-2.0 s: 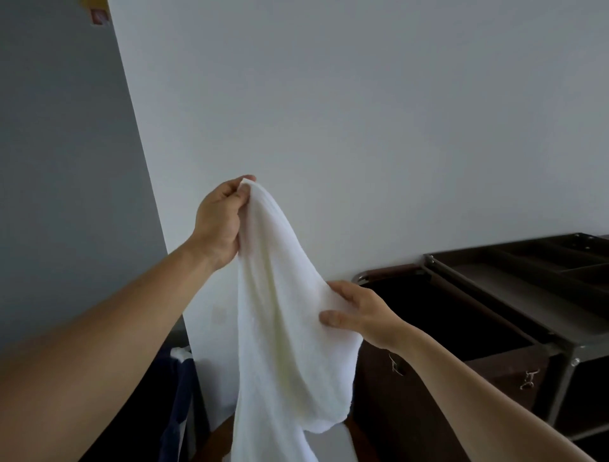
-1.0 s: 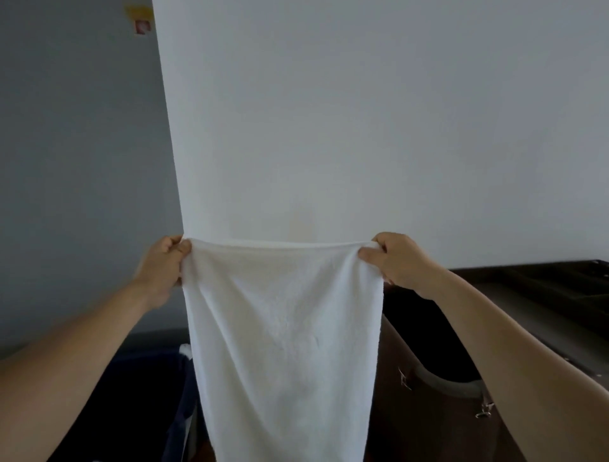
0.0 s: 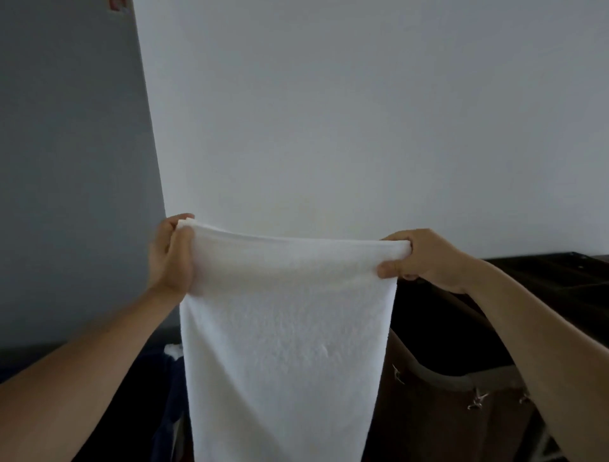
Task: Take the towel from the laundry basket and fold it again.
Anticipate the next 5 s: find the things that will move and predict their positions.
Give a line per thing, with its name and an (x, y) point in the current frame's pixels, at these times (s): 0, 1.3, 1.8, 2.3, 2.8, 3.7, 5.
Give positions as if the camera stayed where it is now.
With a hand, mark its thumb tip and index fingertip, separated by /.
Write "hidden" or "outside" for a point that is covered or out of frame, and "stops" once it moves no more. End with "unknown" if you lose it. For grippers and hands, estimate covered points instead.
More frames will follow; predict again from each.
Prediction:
white towel: (285, 338) (294, 290) (284, 393) outside outside outside outside
left hand: (187, 229)/(197, 218) (210, 196)/(212, 189) (163, 344)/(176, 327) outside/(202, 458) outside (229, 431)/(226, 436) outside
right hand: (376, 275)/(374, 257) (364, 205)/(370, 204) (382, 316)/(384, 310) (374, 445)/(391, 458) (351, 457)/(354, 461) (335, 423)/(338, 428) outside

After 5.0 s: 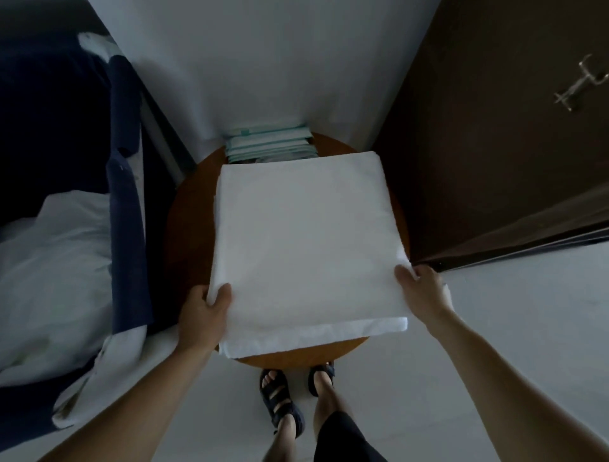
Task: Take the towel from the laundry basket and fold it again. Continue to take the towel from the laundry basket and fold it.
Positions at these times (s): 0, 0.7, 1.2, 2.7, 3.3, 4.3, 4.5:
white towel: (307, 243) (310, 243) (310, 246) (304, 229) stops
left hand: (226, 285)/(216, 293) (241, 287)/(229, 298) (233, 280)/(229, 276) (284, 291)/(263, 254) (288, 290)/(271, 257) outside outside
right hand: (399, 266)/(403, 276) (374, 263)/(392, 268) (379, 261)/(386, 254) (335, 280)/(340, 243) (329, 285)/(333, 249) (14, 279)/(16, 223) (35, 291)/(56, 236)

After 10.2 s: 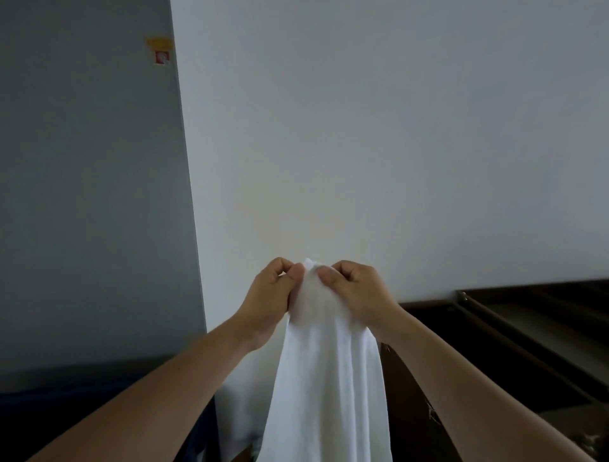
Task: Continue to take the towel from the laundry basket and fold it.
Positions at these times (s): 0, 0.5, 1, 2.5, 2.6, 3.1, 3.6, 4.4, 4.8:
white towel: (328, 367) (329, 378) (332, 404) (344, 369) (339, 369) (344, 370) (330, 398) (344, 373) (349, 377)
left hand: (299, 264)/(299, 280) (310, 290)/(312, 289) (312, 311)/(308, 308) (288, 363)/(288, 377) (279, 353)/(278, 365) (266, 313)/(264, 317) (326, 284)/(326, 287) (268, 345)/(255, 358) (236, 326)/(222, 340)
right hand: (317, 268)/(323, 289) (321, 279)/(321, 274) (311, 306)/(325, 312) (390, 201)/(393, 218) (397, 205)/(399, 222) (428, 225)/(429, 240) (326, 275)/(333, 292) (406, 228)/(420, 242) (437, 239)/(446, 251)

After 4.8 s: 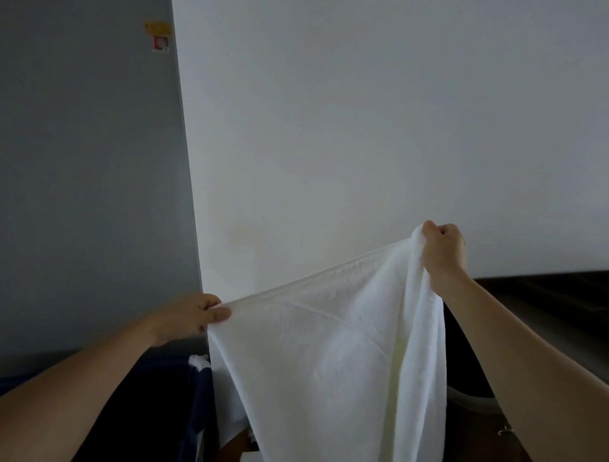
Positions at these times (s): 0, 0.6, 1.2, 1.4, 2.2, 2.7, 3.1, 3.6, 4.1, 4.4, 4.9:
white towel: (343, 357) (344, 357) (329, 387) (329, 388) (334, 291) (329, 309) (316, 315) (297, 316) (289, 321) (288, 325) (291, 329)
left hand: (235, 309)/(222, 323) (281, 252)/(281, 259) (329, 291)/(341, 303) (335, 303)/(329, 295) (327, 163)/(335, 165) (292, 176)/(302, 174) (251, 188)/(255, 191) (240, 190)/(243, 187) (227, 201)/(231, 202) (225, 207)/(228, 208) (232, 209)/(236, 208)
right hand: (429, 228)/(437, 239) (388, 238)/(389, 252) (342, 285)/(339, 305) (332, 288)/(338, 308) (351, 239)/(359, 223) (373, 310)/(373, 277) (385, 294)/(390, 273) (377, 307)/(387, 298) (370, 313)/(365, 304) (368, 312)/(364, 311) (372, 305)/(392, 313)

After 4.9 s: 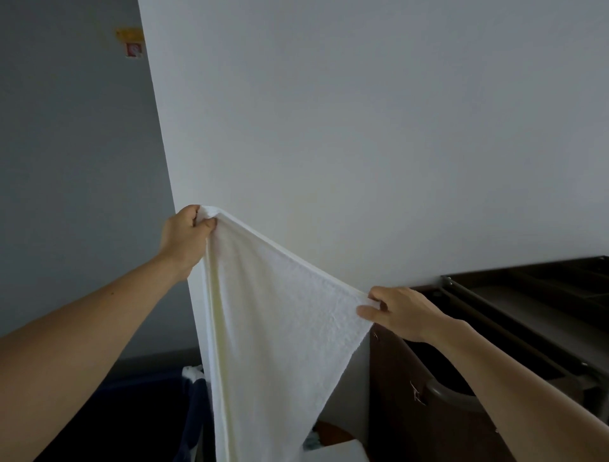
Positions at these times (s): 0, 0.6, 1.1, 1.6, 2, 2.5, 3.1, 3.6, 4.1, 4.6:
white towel: (276, 338) (286, 310) (281, 328) (292, 336) (307, 290) (303, 351) outside outside outside outside
left hand: (211, 217)/(214, 216) (182, 196)/(176, 206) (182, 208)/(186, 207) (204, 225)/(205, 227) (212, 179)/(210, 178) (180, 268)/(183, 267) outside outside outside outside
right hand: (359, 308)/(380, 316) (372, 188)/(376, 180) (369, 207)/(378, 201) (368, 219)/(372, 224) (377, 180)/(386, 185) (398, 246)/(403, 252) (400, 429)/(406, 444) (370, 453)/(372, 459) outside outside

